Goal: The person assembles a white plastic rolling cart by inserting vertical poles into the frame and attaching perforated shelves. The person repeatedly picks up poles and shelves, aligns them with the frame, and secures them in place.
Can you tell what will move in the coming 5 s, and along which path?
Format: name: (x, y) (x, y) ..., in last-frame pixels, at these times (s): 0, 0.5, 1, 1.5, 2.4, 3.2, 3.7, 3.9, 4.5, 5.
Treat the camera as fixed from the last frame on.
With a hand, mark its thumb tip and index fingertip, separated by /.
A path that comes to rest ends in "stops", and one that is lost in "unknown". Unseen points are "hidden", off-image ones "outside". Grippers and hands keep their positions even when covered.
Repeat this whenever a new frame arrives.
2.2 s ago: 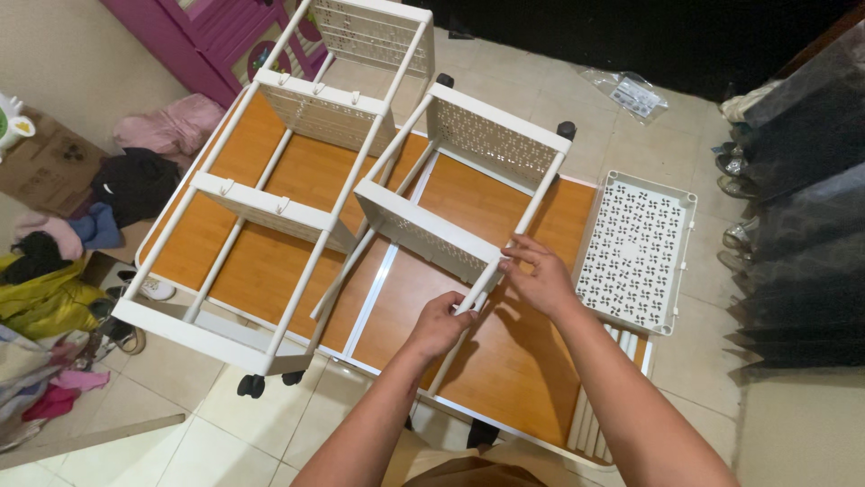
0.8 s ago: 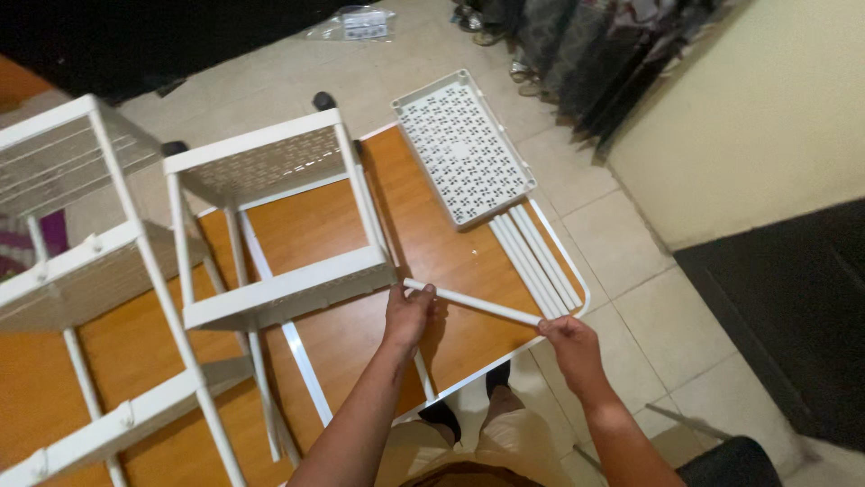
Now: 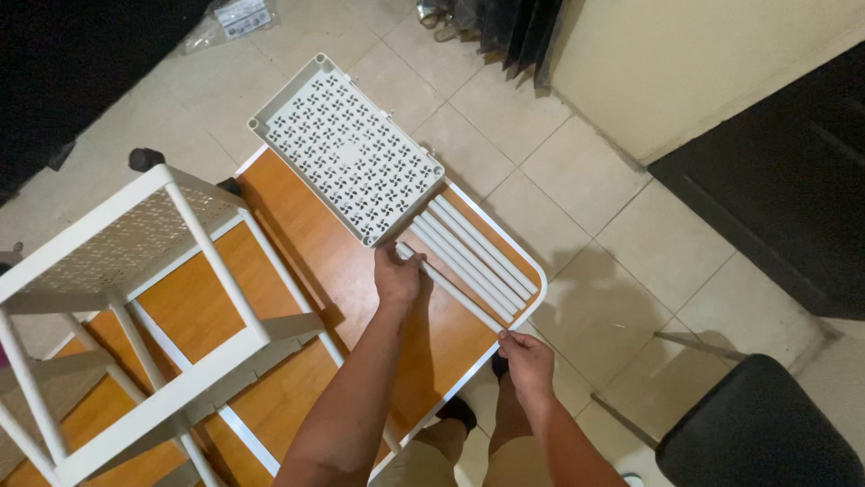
small white two-shelf cart frame: (142, 318) (142, 318) (142, 318) (142, 318) (186, 294) (193, 260) (139, 272) (155, 274) (150, 287) (142, 280)
white plastic pole: (453, 291) (456, 279) (459, 280) (427, 227) stops
white plastic pole: (338, 360) (338, 360) (338, 360) (338, 360) (338, 360) (394, 328) (388, 343) (385, 351) (331, 368) (305, 359)
white plastic pole: (197, 457) (197, 457) (197, 457) (197, 457) (197, 457) (244, 446) (282, 437) (284, 440) hidden hidden
left hand: (420, 257)/(397, 247) (429, 252)/(405, 239) (430, 250)/(408, 236) (429, 255)/(403, 244) (244, 345)/(208, 327) (183, 372)/(142, 361) (167, 389)/(134, 363) (154, 398)/(132, 374) (114, 409)/(83, 391) (257, 362)/(233, 371)
right hand: (503, 332)/(500, 335) (508, 321)/(506, 326) (508, 320)/(507, 321) (510, 328)/(507, 339) (313, 323)/(301, 268) (282, 278)/(282, 246) (123, 390)/(105, 340) (196, 330)/(191, 267) (226, 358)/(233, 357) (211, 310)/(241, 299)

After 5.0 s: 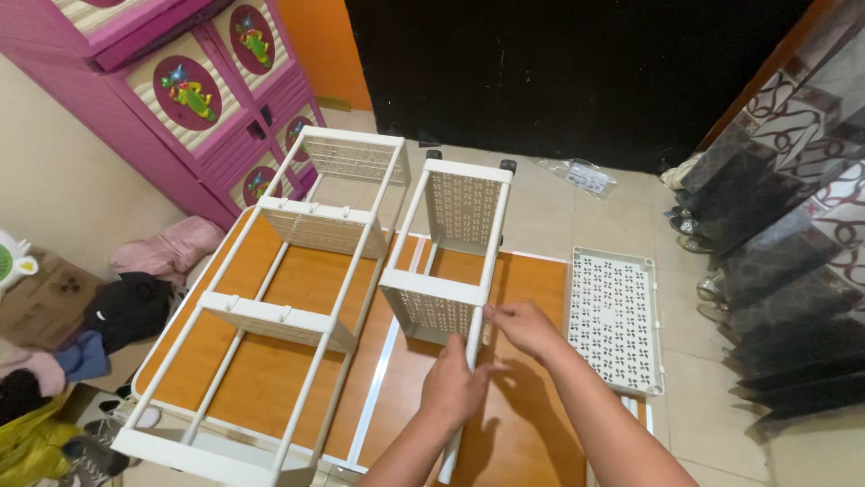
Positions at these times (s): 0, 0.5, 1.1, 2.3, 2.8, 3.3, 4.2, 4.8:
small white two-shelf cart frame: (453, 254) (452, 255) (470, 256) (455, 288) stops
white plastic pole: (464, 386) (452, 414) (412, 396) (365, 394) (357, 403) (358, 403) stops
white plastic pole: hidden (471, 403) (526, 420) (484, 453) stops
left hand: (488, 364)/(465, 350) (493, 321)/(475, 288) (447, 295)/(432, 276) (365, 351)/(361, 344) (360, 345)/(372, 352) (360, 344)/(372, 370) (364, 360)/(356, 372) (363, 355)/(360, 372)
right hand: (485, 311)/(489, 320) (484, 333)/(483, 311) (497, 343)/(535, 310) (436, 366)/(435, 320) (423, 356)/(425, 332) stops

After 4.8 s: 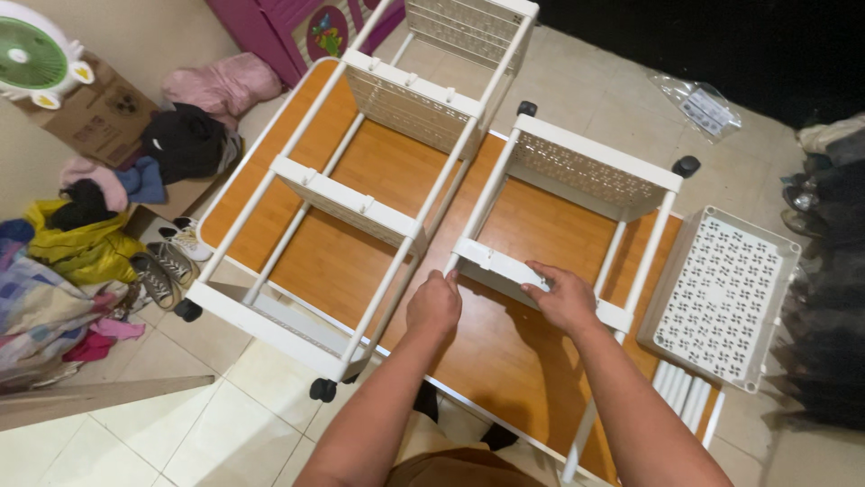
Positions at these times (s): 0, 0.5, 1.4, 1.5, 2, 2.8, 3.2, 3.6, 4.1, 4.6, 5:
left hand: (450, 274)/(441, 288) (454, 276)/(442, 289) (458, 281)/(442, 284) (461, 282)/(442, 288) (455, 285)/(442, 294) (450, 277)/(449, 306) (445, 287)/(441, 300) (456, 289)/(437, 296) (446, 284)/(434, 288) (442, 274)/(444, 296) (447, 271)/(448, 302)

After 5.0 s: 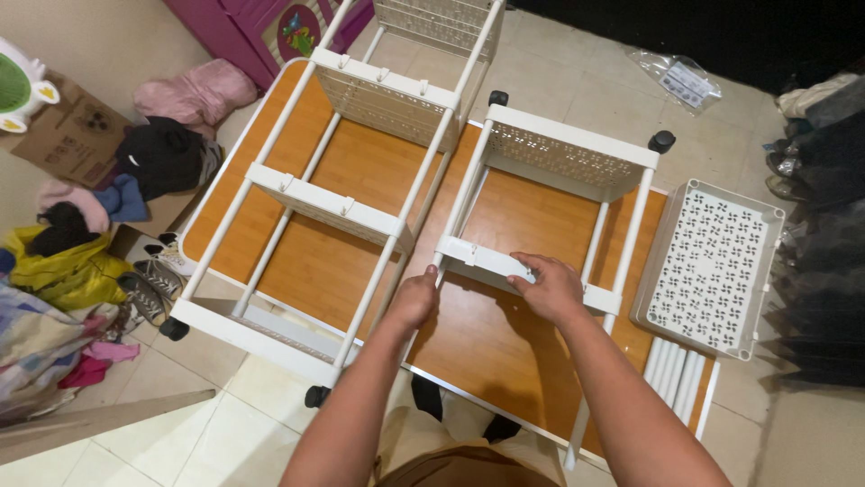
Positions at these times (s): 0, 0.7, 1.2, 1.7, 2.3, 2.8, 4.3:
white plastic pole: (419, 311) (420, 318) (416, 318) (414, 329) (412, 342) (479, 295) (633, 407)
left hand: (433, 264)/(436, 294) (439, 268)/(439, 295) (433, 269)/(438, 293) (436, 283)/(435, 297) (438, 301)/(438, 310) (480, 311)/(482, 303) (660, 350)/(651, 335)
right hand: (507, 281)/(514, 257) (509, 281)/(513, 259) (508, 282)/(513, 260) (506, 283)/(510, 260) (506, 283)/(514, 258) (504, 301)/(507, 270) (623, 478)/(612, 471)

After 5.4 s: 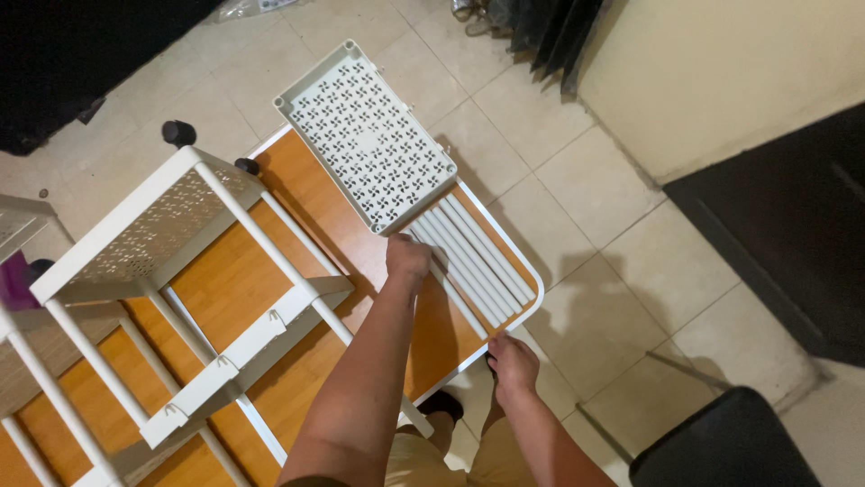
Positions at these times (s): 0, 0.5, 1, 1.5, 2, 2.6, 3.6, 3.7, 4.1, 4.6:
small white two-shelf cart frame: (189, 291) (189, 291) (189, 291) (179, 296) (193, 305) stops
white plastic pole: (372, 368) (372, 368) (375, 360) (343, 362) (363, 376) (363, 385) (353, 374) (362, 382) (351, 382) (358, 378)
left hand: (422, 249)/(408, 239) (416, 245)/(398, 241) (356, 300)/(332, 296) (330, 365)/(323, 367) (325, 351)/(352, 364) (320, 359)/(354, 379) (328, 365)/(340, 373) (330, 364)/(347, 367) (314, 376)/(331, 378) (334, 367)/(336, 378)
right hand: (501, 332)/(495, 336) (508, 322)/(503, 327) (387, 275)/(392, 265) (288, 323)/(266, 313) (301, 318)/(275, 318) stops

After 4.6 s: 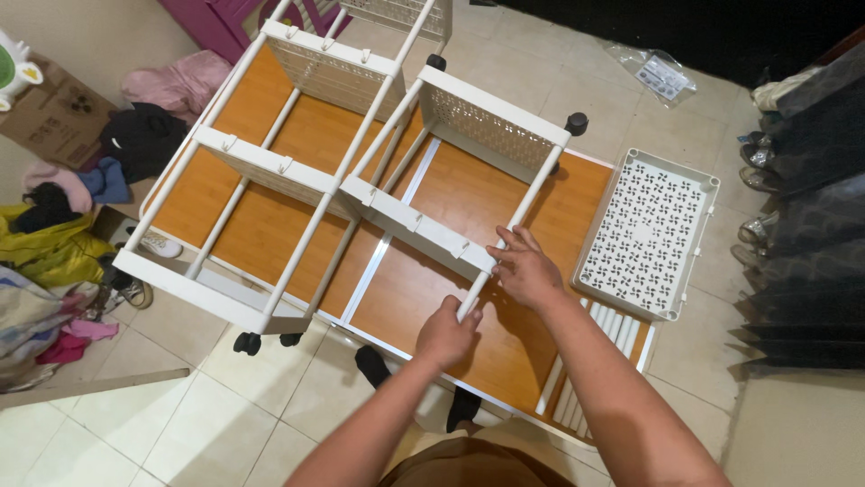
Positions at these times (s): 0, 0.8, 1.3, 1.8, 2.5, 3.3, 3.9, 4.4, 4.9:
left hand: (474, 315)/(459, 318) (469, 297)/(467, 315) (469, 309)/(459, 323) (471, 309)/(460, 312) (463, 304)/(461, 314) (476, 301)/(468, 313) (476, 304)/(466, 316) stops

